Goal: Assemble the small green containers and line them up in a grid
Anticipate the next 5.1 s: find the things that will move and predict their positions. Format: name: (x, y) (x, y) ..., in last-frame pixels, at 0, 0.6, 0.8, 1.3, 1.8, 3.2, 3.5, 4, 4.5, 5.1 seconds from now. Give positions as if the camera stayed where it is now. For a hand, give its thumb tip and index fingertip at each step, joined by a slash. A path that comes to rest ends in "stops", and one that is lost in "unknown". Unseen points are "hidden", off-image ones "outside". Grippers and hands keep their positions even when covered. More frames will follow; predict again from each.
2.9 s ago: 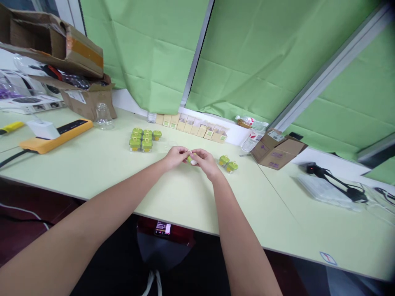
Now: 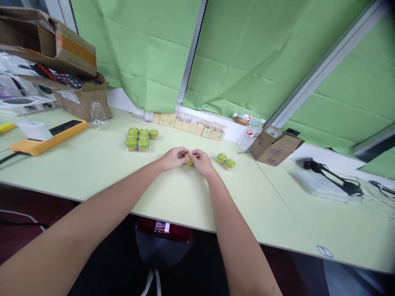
green container lid: (188, 158) (214, 159) (216, 159) hidden hidden (218, 157) stops
clear container cup: (189, 164) (213, 163) (215, 163) hidden hidden (217, 163) stops
green container lid: (143, 141) (143, 141) (143, 141) hidden hidden (194, 150) (195, 151) (192, 152) (186, 158) (187, 157)
clear container cup: (143, 148) (143, 148) (143, 148) hidden hidden (185, 156) (176, 150) (172, 148) stops
left hand: (190, 159)/(191, 155) (187, 160)/(187, 158) (187, 158)/(187, 157) (162, 138)/(163, 133) (154, 146)/(156, 136) (187, 162)/(188, 146) (177, 155)/(179, 145) (185, 160)/(197, 150) (187, 164)/(197, 153) (189, 163)/(197, 154)
right hand: (190, 154)/(190, 156) (220, 156)/(217, 157) (222, 156)/(220, 157) (222, 154)/(223, 149) (210, 153)/(209, 149) (198, 146)/(199, 149) (196, 147)/(198, 150) (188, 153)/(190, 151) (185, 157)/(186, 157) (187, 159)/(186, 157)

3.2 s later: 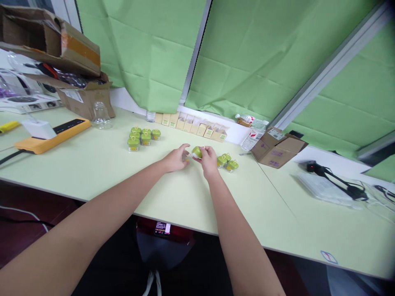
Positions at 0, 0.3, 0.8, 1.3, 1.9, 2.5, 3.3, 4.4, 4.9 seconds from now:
green container lid: (197, 151) (198, 152) (194, 153) (188, 159) (189, 157) (188, 154) (186, 152) (191, 152) (192, 152)
clear container cup: (187, 156) (178, 151) (174, 149) stops
thin white stick: hidden hidden hidden hidden hidden hidden (194, 151) (184, 150) (184, 151)
left hand: (189, 163)/(191, 147) (179, 155)/(181, 146) (188, 161)/(199, 151) (189, 165)/(199, 154) (191, 164)/(199, 155) (189, 162)/(195, 151) (192, 154)/(194, 151) (190, 154)/(189, 152) (188, 153)/(189, 153)
right hand: (201, 147)/(201, 150) (199, 147)/(201, 151) (191, 154)/(193, 152) (188, 158)/(188, 158) (190, 159)/(188, 158) (198, 158)/(195, 154) (197, 154)/(194, 151) (187, 157)/(187, 151) (190, 158)/(190, 150)

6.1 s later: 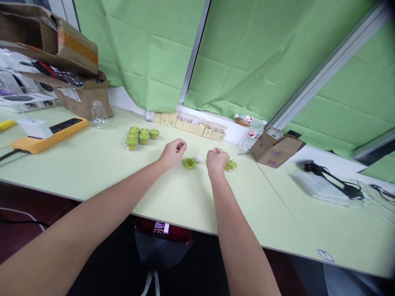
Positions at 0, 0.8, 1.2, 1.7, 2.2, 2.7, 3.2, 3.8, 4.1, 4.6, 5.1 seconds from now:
thin white stick: (181, 145) (183, 147) (184, 147) (188, 148) (192, 152) (199, 152) (193, 153) hidden hidden hidden hidden
left hand: (186, 146)/(187, 148) (188, 148)/(189, 150) (188, 149)/(190, 150) (191, 152)/(190, 148) (193, 153)/(191, 152) (192, 171)/(193, 166) (190, 164)/(193, 158) (188, 165)/(193, 161) (188, 165)/(192, 161) (189, 164)/(192, 160) (191, 161)/(196, 156)
right hand: (211, 154)/(214, 157) (211, 154)/(207, 152) (207, 150)/(212, 153) (190, 153)/(192, 152) (192, 153)/(194, 152) (197, 154)/(198, 151) (193, 155)/(193, 154) (191, 162)/(189, 162) (190, 161)/(187, 161) (192, 161)/(186, 160) (190, 157)/(191, 157)

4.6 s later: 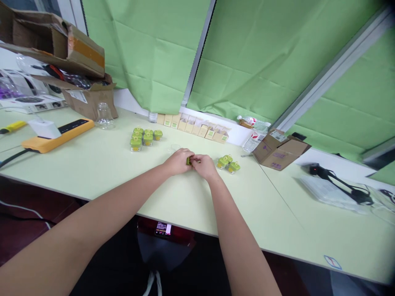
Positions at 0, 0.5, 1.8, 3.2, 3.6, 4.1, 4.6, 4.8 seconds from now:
green container lid: (189, 160) (190, 158) (195, 154) (190, 148) stops
left hand: (191, 165)/(195, 161) (193, 162)/(198, 158) (193, 154)/(193, 153) (189, 146)/(187, 150) stops
right hand: (194, 162)/(188, 161) (192, 158)/(193, 158) (194, 153)/(195, 151) (199, 154)/(199, 149) (196, 152)/(200, 150) (195, 155)/(199, 149) (196, 153)/(199, 149) (197, 151)/(200, 148)

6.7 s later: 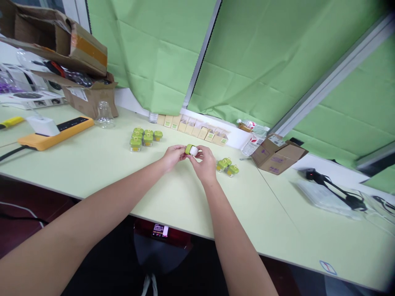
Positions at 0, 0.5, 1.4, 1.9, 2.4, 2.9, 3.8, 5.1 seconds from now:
green container lid: (189, 150) (189, 150) (191, 150) (190, 149) (190, 149) (189, 149) (190, 149) (195, 165)
white container insert: (194, 150) (194, 150) (195, 150) (194, 149) (193, 150) (193, 149) (194, 150) (194, 169)
left hand: (190, 148)/(189, 149) (190, 149)/(189, 150) (192, 150)/(192, 149) (190, 149)/(190, 149) (189, 150)/(190, 149) (190, 150)/(190, 150) (190, 150)/(190, 149) (195, 157)/(195, 159)
right hand: (189, 156)/(194, 148) (190, 155)/(194, 148) (200, 147)/(197, 148) (197, 149)/(196, 149) (200, 151)/(197, 150) (197, 153)/(196, 150) (200, 152)/(197, 150) (194, 159)/(193, 159)

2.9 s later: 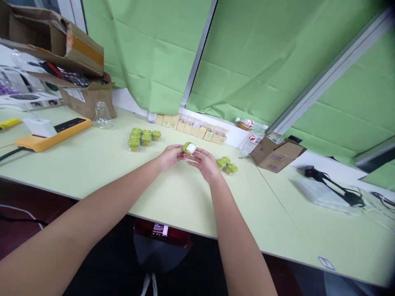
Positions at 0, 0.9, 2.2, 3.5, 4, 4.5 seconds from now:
green container lid: (187, 148) (188, 148) (193, 164) (191, 158) stops
white container insert: (191, 148) (192, 149) (192, 168) hidden hidden hidden
left hand: (188, 149)/(188, 149) (188, 149)/(188, 149) (193, 156)/(193, 158) (191, 169)/(190, 162) (191, 169)/(188, 162) (192, 166)/(191, 161)
right hand: (195, 152)/(194, 150) (198, 151)/(195, 149) (192, 158)/(191, 158) (193, 154)/(191, 155) (193, 153)/(190, 155) (190, 157)/(189, 159)

